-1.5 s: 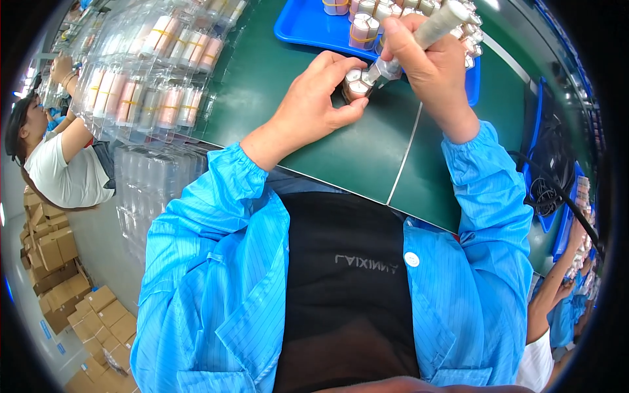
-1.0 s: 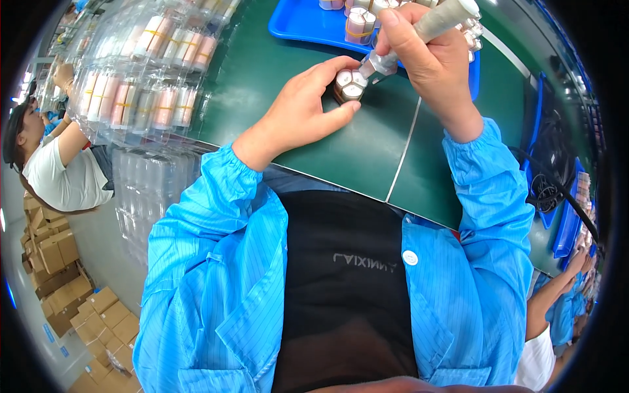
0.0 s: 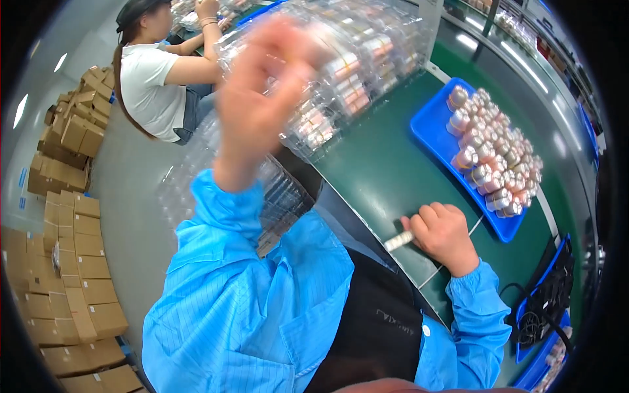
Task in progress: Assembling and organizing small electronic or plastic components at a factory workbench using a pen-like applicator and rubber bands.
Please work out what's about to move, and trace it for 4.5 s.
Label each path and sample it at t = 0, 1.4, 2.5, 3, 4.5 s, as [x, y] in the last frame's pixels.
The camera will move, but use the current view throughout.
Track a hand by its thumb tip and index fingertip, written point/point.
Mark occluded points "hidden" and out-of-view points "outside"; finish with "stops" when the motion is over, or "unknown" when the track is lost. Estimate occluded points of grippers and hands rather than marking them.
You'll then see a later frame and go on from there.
grey pen-like applicator tool: [418, 232] [498, 192] [514, 188] [497, 183] [521, 203]
rubber-banded bundle of small tubes: [459, 122] [448, 154] [445, 191] [442, 190] [443, 172]
left hand: [300, 67]/[289, 23] [450, 169]/[453, 141] [444, 201]/[458, 180] [440, 204]/[453, 183] [443, 162]/[447, 153]
right hand: [407, 221]/[424, 229] [475, 174]/[474, 186] [507, 164]/[494, 179] [482, 168]/[475, 181] [500, 180]/[498, 185]

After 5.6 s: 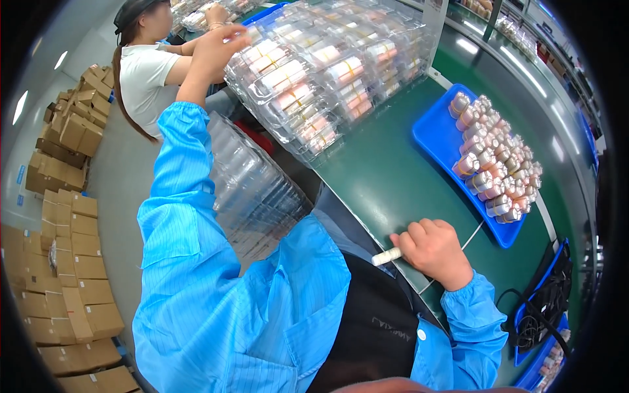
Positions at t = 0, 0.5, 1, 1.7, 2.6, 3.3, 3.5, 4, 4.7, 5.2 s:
grey pen-like applicator tool: hidden [423, 233] [418, 233] [505, 201] [513, 203] [496, 193] [496, 194] [505, 195] [520, 203] [398, 256]
rubber-banded bundle of small tubes: [459, 104] [459, 104] [451, 97] [443, 202] [445, 201] [445, 199] [444, 198] [442, 196] [443, 192] [419, 156]
left hand: [242, 36]/[238, 26] [455, 134]/[465, 121] [452, 108]/[457, 87] [438, 214]/[457, 193] [441, 214]/[460, 192] [441, 212]/[458, 191] [439, 209]/[459, 187] [441, 215]/[452, 184] [443, 198]/[452, 175] [413, 142]/[432, 128]

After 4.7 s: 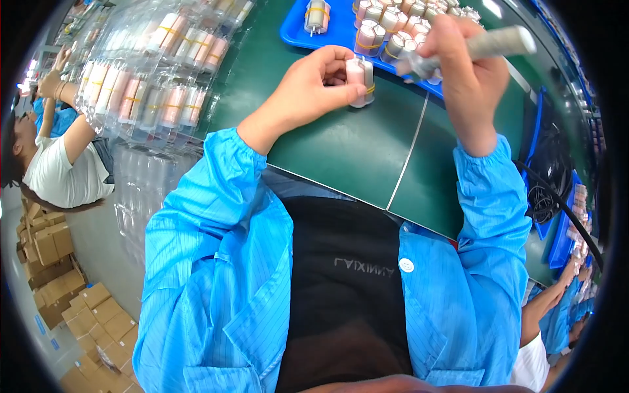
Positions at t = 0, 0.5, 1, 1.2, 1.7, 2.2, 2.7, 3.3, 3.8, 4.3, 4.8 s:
grey pen-like applicator tool: [464, 51] [339, 180] [346, 174] [348, 176] [352, 143] [418, 73] [439, 50] [415, 48] [463, 40] [422, 43] [446, 42]
rubber-banded bundle of small tubes: [360, 81] [272, 60] [75, 71] [94, 73] hidden hidden hidden hidden hidden hidden hidden
rubber-banded bundle of small tubes: [316, 16] [316, 16] [316, 16] [316, 16] [317, 9] [312, 18] [358, 77] [356, 79] [360, 80] [356, 78] [354, 74]
left hand: [360, 88]/[360, 56] [238, 52]/[276, 19] [84, 64]/[74, 68] [73, 74]/[72, 78] [327, 15]/[307, 8] [310, 25]/[306, 5] [359, 91]/[365, 65] [362, 92]/[365, 67] [349, 89]/[369, 63] [359, 92]/[363, 64] [353, 87]/[364, 57]
right hand: [431, 29]/[422, 45] [328, 166]/[349, 167] [329, 164]/[357, 166] [331, 165]/[359, 166] [327, 144]/[357, 137] [375, 68]/[387, 73] [409, 32]/[405, 43] [380, 41]/[379, 46] [473, 28]/[456, 41] [398, 33]/[395, 48] [422, 20]/[412, 36]

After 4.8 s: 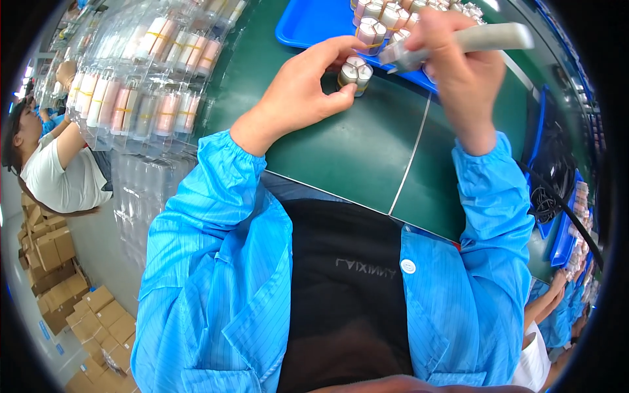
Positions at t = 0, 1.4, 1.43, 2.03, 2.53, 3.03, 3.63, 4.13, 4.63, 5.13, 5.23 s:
grey pen-like applicator tool: [454, 44] [427, 52] [425, 51] [463, 81] [337, 171] [341, 171] [344, 175] [342, 171] [341, 172] [333, 168] [343, 163]
rubber-banded bundle of small tubes: [355, 76] [360, 86] [360, 86] [353, 72] [304, 44] [271, 58] [285, 63] [72, 44] hidden hidden hidden
left hand: [355, 89]/[366, 58] [369, 106]/[371, 68] [367, 106]/[370, 67] [353, 71]/[357, 43] [271, 26]/[319, 19] [234, 35]/[309, 17] [246, 54]/[304, 37] [75, 51]/[66, 54] [134, 51]/[124, 59] [375, 47]/[369, 16] [372, 43]/[361, 9]
right hand: [429, 20]/[417, 36] [405, 41]/[400, 59] [393, 38]/[390, 55] [401, 60]/[414, 67] [340, 166]/[350, 164] [341, 167]/[350, 165] [332, 170]/[350, 170] [331, 165]/[352, 164] [336, 163]/[354, 162] [341, 160]/[350, 158] [339, 153]/[356, 151]

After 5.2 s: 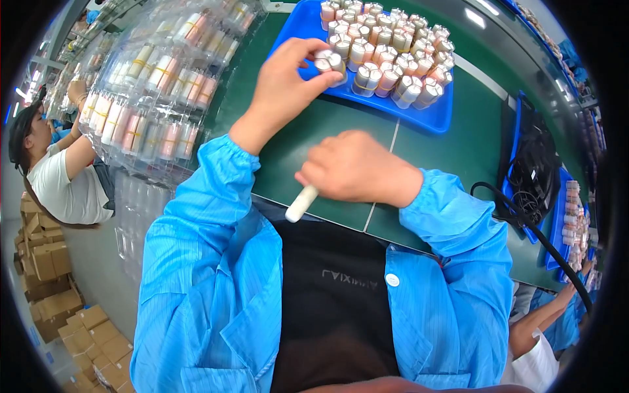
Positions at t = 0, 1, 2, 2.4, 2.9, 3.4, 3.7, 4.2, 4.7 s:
grey pen-like applicator tool: [316, 185] [382, 87] [424, 69] [407, 73] [382, 82] [409, 70] [386, 73] [384, 74] [319, 198]
rubber-banded bundle of small tubes: [331, 67] [336, 123] [334, 119] [334, 118] [334, 117] [333, 119] [334, 117] [335, 115] [304, 88]
left hand: [338, 77]/[327, 48] [344, 141]/[337, 108] [340, 133]/[343, 96] [340, 133]/[336, 97] [340, 133]/[338, 99] [331, 127]/[337, 84] [341, 132]/[338, 101] [339, 130]/[340, 100] [288, 74]/[308, 69]
right hand: [313, 177]/[327, 173] [348, 81]/[355, 93] [390, 47]/[394, 73] [377, 55]/[382, 80] [352, 74]/[356, 90] [374, 48]/[375, 70] [360, 64]/[359, 83] [360, 62]/[359, 81] [313, 190]/[330, 188]

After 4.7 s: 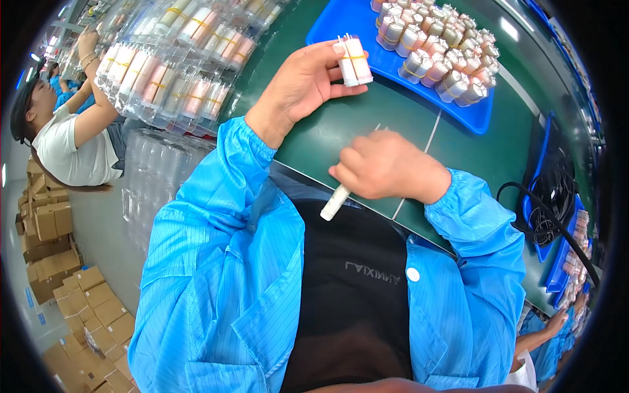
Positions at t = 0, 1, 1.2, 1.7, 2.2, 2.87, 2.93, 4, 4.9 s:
grey pen-like applicator tool: [352, 179] [352, 176] [352, 176] [351, 176] [347, 174] [453, 71] [447, 71] [455, 64] [472, 61]
rubber-banded bundle of small tubes: [353, 62] [169, 37] outside hidden hidden hidden hidden hidden hidden
rubber-banded bundle of small tubes: [390, 32] [390, 32] [390, 32] [390, 32] [388, 32] [378, 96] stops
left hand: [338, 45]/[357, 45] [140, 42]/outside outside [149, 17]/[144, 16] [393, 41]/[379, 15] [371, 109]/[383, 79] [372, 111]/[383, 81] [376, 114]/[383, 69] [365, 103]/[388, 72]
right hand: [347, 170]/[366, 170] [350, 169]/[350, 169] [348, 168]/[353, 169] [342, 167]/[362, 168] [339, 166]/[361, 166] [427, 50]/[419, 66] [420, 52]/[415, 67] [434, 45]/[423, 61] [493, 65]/[474, 80]

